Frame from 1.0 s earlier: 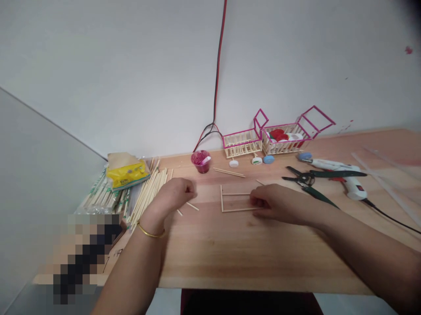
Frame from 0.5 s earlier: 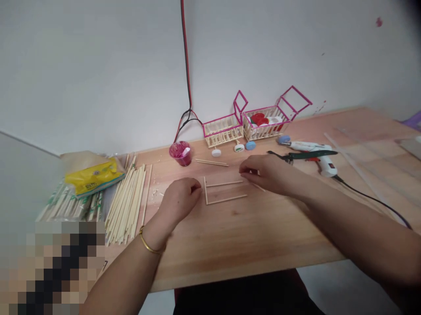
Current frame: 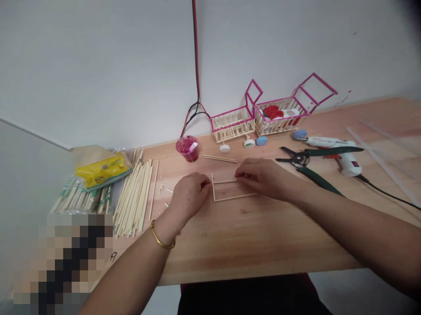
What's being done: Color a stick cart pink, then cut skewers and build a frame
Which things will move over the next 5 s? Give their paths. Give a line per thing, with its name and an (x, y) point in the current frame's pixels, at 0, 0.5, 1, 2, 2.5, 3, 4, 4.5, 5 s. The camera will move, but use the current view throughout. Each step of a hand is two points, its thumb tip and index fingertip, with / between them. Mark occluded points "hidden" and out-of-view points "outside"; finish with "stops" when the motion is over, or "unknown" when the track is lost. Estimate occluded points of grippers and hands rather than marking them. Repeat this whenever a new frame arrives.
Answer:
left hand: (208, 185)/(210, 187) (208, 197)/(209, 200) (211, 201)/(211, 204) (210, 201)/(212, 203) (209, 198)/(212, 199) (208, 199)/(212, 197) (211, 201)/(211, 197) (217, 194)/(215, 185) (228, 190)/(225, 183)
right hand: (240, 178)/(236, 180) (258, 185)/(258, 188) (253, 195)/(257, 196) (251, 195)/(254, 199) (252, 196)/(255, 199) (252, 198)/(255, 202) (250, 174)/(246, 175) (273, 175)/(279, 180) (268, 187)/(273, 190)

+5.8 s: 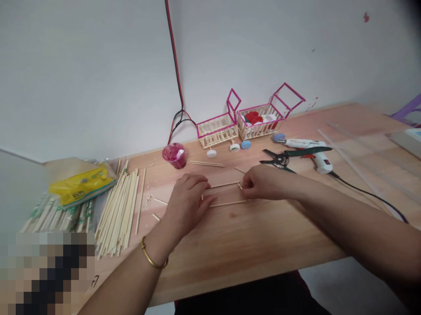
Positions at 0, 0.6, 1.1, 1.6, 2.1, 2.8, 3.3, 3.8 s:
left hand: (215, 196)/(212, 190) (214, 196)/(213, 190) (218, 202)/(218, 194) (213, 193)/(212, 189) (192, 181)/(195, 183) (194, 198)/(200, 191) (196, 202)/(200, 199) (198, 195)/(201, 195)
right hand: (248, 194)/(252, 198) (255, 188)/(255, 190) (248, 188)/(248, 191) (246, 189)/(248, 193) (247, 191)/(244, 183) (249, 205)/(240, 187) (247, 203)/(240, 187) (248, 201)/(240, 189)

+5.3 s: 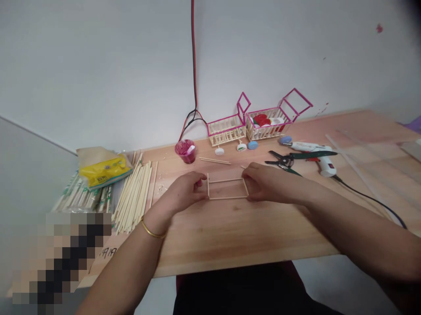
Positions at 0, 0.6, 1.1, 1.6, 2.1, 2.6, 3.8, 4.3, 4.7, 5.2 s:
left hand: (207, 196)/(208, 180) (208, 198)/(210, 183) (209, 198)/(211, 183) (208, 199)/(210, 180) (206, 198)/(209, 178) (209, 201)/(211, 178) (206, 193)/(212, 194) (206, 194)/(212, 196) (206, 195)/(212, 196) (204, 195)/(208, 195)

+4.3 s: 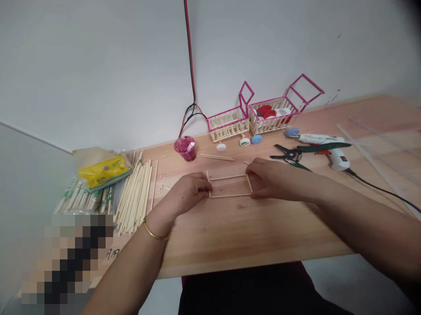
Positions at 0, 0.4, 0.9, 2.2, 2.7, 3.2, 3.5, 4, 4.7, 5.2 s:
short wooden stick: (250, 184) (250, 184) (249, 184) (250, 184) (250, 184) (250, 184) (249, 184) (250, 185) (257, 176) hidden
left hand: (208, 193)/(214, 194) (208, 194)/(214, 195) (206, 194)/(210, 194) (206, 193)/(209, 190) (205, 192)/(211, 186) (206, 192)/(212, 187) (206, 192)/(212, 187) (209, 181)/(211, 180) (221, 189)/(222, 182) (218, 184)/(218, 177)
right hand: (252, 192)/(249, 180) (252, 193)/(249, 180) (252, 192)/(249, 180) (252, 193)/(248, 180) (252, 192)/(248, 180) (252, 192)/(248, 180) (252, 193)/(248, 179) (252, 175)/(257, 178) (260, 181)/(267, 183) (255, 165)/(257, 167)

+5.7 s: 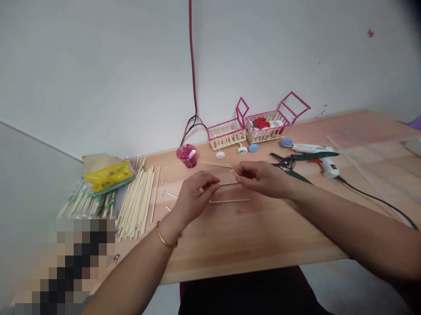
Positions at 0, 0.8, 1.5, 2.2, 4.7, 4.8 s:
short wooden stick: (235, 172) (191, 177) (207, 193) hidden (205, 205) (204, 205)
left hand: (220, 186)/(220, 184) (198, 177)/(197, 180) (211, 187)/(207, 188) (222, 244)/(217, 242) (215, 191)/(216, 195) (215, 191)/(216, 194)
right hand: (237, 180)/(240, 183) (224, 201)/(216, 191) (221, 200)/(213, 179) (223, 232)/(228, 247) (293, 186)/(296, 183) (290, 187)/(293, 184)

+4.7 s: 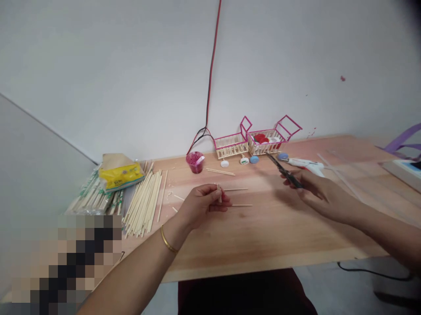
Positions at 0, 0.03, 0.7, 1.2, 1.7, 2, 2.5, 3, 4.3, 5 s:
green-handled cutters: (285, 173) (285, 174) (243, 180) (244, 174) (246, 173) (246, 173) (238, 180) (229, 189) (230, 186) (236, 190)
short wooden stick: (220, 194) (220, 194) hidden hidden hidden hidden (201, 187) (202, 192) hidden hidden
left hand: (223, 191)/(223, 195) (223, 191)/(223, 195) (210, 183)/(209, 187) (204, 183)/(205, 187) (208, 185)/(207, 191) (208, 186)/(206, 194) (210, 186)/(211, 188) (218, 194)/(221, 191) (220, 193)/(224, 198) (227, 199)/(228, 204)
right hand: (291, 190)/(293, 189) (288, 191)/(291, 189) (252, 195)/(235, 172) (248, 188)/(236, 166) (251, 187)/(239, 163) (252, 188)/(239, 165) (246, 193)/(232, 173) (246, 200)/(224, 176) (240, 190)/(225, 178) (248, 196)/(240, 188)

